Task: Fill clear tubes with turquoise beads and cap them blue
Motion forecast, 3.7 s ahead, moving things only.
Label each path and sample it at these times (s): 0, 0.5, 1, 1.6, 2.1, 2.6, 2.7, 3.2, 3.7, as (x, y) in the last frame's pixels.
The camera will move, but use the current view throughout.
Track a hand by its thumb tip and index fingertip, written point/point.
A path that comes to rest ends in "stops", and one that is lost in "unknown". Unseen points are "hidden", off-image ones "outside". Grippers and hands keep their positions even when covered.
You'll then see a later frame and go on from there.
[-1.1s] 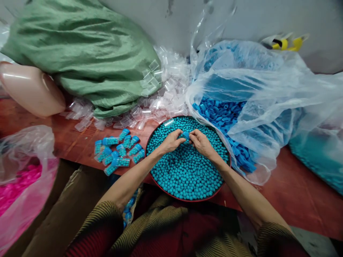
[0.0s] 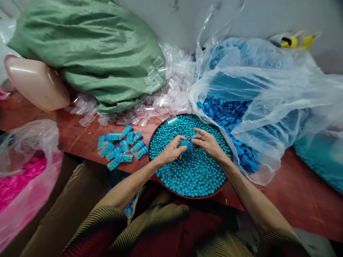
bunch of capped bead tubes: (122, 146) (122, 146) (122, 146) (123, 146) (112, 151) (97, 166) (113, 199) stops
left hand: (187, 147)/(187, 140) (189, 146)/(190, 137) (186, 147)/(187, 144) (124, 137)/(120, 130) (124, 139)/(124, 132) (96, 159)/(96, 159) (111, 152)/(111, 151) (153, 145)/(151, 135) (151, 139)/(153, 128)
right hand: (193, 140)/(189, 131) (180, 156)/(184, 135) (178, 156)/(180, 139) (158, 162)/(152, 145) (137, 159)/(128, 142) (105, 182)/(103, 177) (126, 181)/(127, 174) (178, 193)/(170, 175) (175, 146)/(174, 146)

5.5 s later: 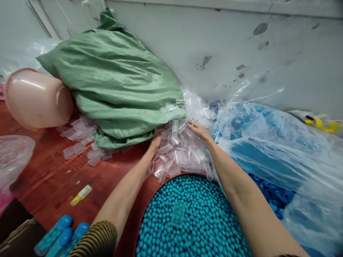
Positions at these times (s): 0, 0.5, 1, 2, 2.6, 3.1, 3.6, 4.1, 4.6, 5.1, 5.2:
bunch of empty clear tubes: hidden (189, 149) (196, 169) (211, 233) (213, 249) stops

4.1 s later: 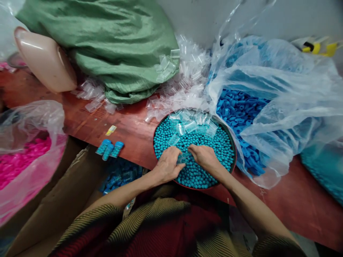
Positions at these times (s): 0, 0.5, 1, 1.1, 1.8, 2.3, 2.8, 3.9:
left hand: (182, 162)/(182, 156) (178, 159)/(179, 153) (184, 158)/(187, 148) (184, 158)/(187, 147) (186, 160)/(191, 141) (185, 160)/(191, 148) (185, 159)/(191, 144) (188, 156)/(193, 140)
right hand: (188, 150)/(187, 153) (183, 143)/(180, 141) (199, 132)/(196, 127) (200, 129)/(198, 125) (196, 147)/(193, 145) (191, 135)/(190, 130) (196, 141)/(189, 140) (203, 132)/(205, 120)

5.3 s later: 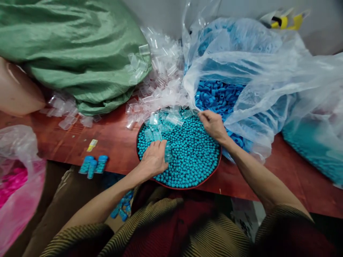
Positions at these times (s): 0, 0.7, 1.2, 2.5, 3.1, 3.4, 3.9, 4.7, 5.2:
clear tube of turquoise beads: hidden hidden hidden (174, 143) (176, 146) (174, 147) (175, 147) (174, 156) (174, 150)
blue cap: hidden hidden hidden (207, 120) (196, 133) (177, 143) (178, 143) (175, 153) (175, 150)
left hand: (165, 160)/(167, 143) (171, 154)/(169, 139) (184, 148)/(180, 132) (176, 149)/(174, 146) (175, 150)/(175, 148) (175, 149)/(175, 145) (174, 152)/(173, 146) (177, 158)/(178, 148) (174, 157)/(174, 145)
right hand: (200, 115)/(196, 114) (181, 123)/(180, 129) (174, 130)/(171, 126) (203, 122)/(200, 119) (194, 135)/(194, 134) (182, 147)/(175, 140) (185, 147)/(180, 144) (181, 159)/(176, 158) (179, 152)/(175, 140)

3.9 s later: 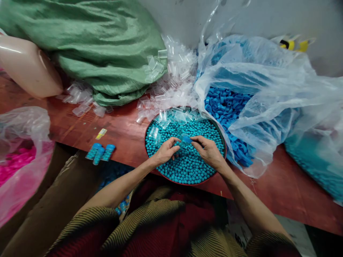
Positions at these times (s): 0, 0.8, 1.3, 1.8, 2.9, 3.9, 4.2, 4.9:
clear tube of turquoise beads: (183, 143) (181, 151) (181, 145) (182, 153) hidden hidden hidden hidden
blue cap: (186, 139) (183, 148) (182, 146) (182, 148) hidden hidden hidden hidden
handful of blue caps: hidden hidden hidden hidden hidden (218, 115) (209, 125) (205, 130)
right hand: (192, 143)/(188, 141) (188, 154)/(183, 154) (187, 147)/(183, 136) (174, 161)/(182, 139) (189, 139)/(188, 138) (214, 111)/(212, 114) (212, 117)/(211, 111) (206, 128)/(203, 128)

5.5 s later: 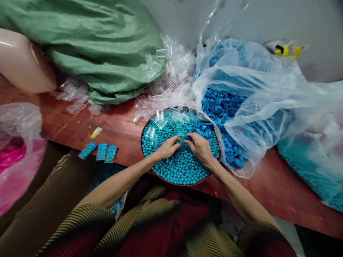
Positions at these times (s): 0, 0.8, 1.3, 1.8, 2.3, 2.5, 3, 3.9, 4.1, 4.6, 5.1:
clear tube of turquoise beads: (181, 139) (180, 139) (181, 140) (182, 144) (180, 144) (177, 141) (179, 144) (124, 138) (114, 130) stops
blue cap: (187, 138) (182, 136) (183, 138) (183, 141) (179, 143) (173, 139) (178, 141) (126, 136) (111, 128) stops
left hand: (181, 145)/(183, 143) (182, 143)/(183, 133) (183, 144)/(184, 131) (184, 147)/(186, 137) (183, 147)/(182, 141) (178, 142)/(177, 137) (180, 149)/(181, 135) (128, 137)/(122, 127) (155, 147)/(157, 141) (168, 143)/(170, 140) (166, 148)/(168, 151)
right hand: (187, 139)/(185, 136) (187, 139)/(184, 137) (188, 143)/(184, 141) (189, 146)/(186, 144) (190, 144)/(191, 135) (189, 145)/(189, 136) (177, 152)/(179, 137) (179, 138)/(178, 133) (180, 137)/(177, 135) (176, 142)/(176, 142) (177, 145)/(174, 145)

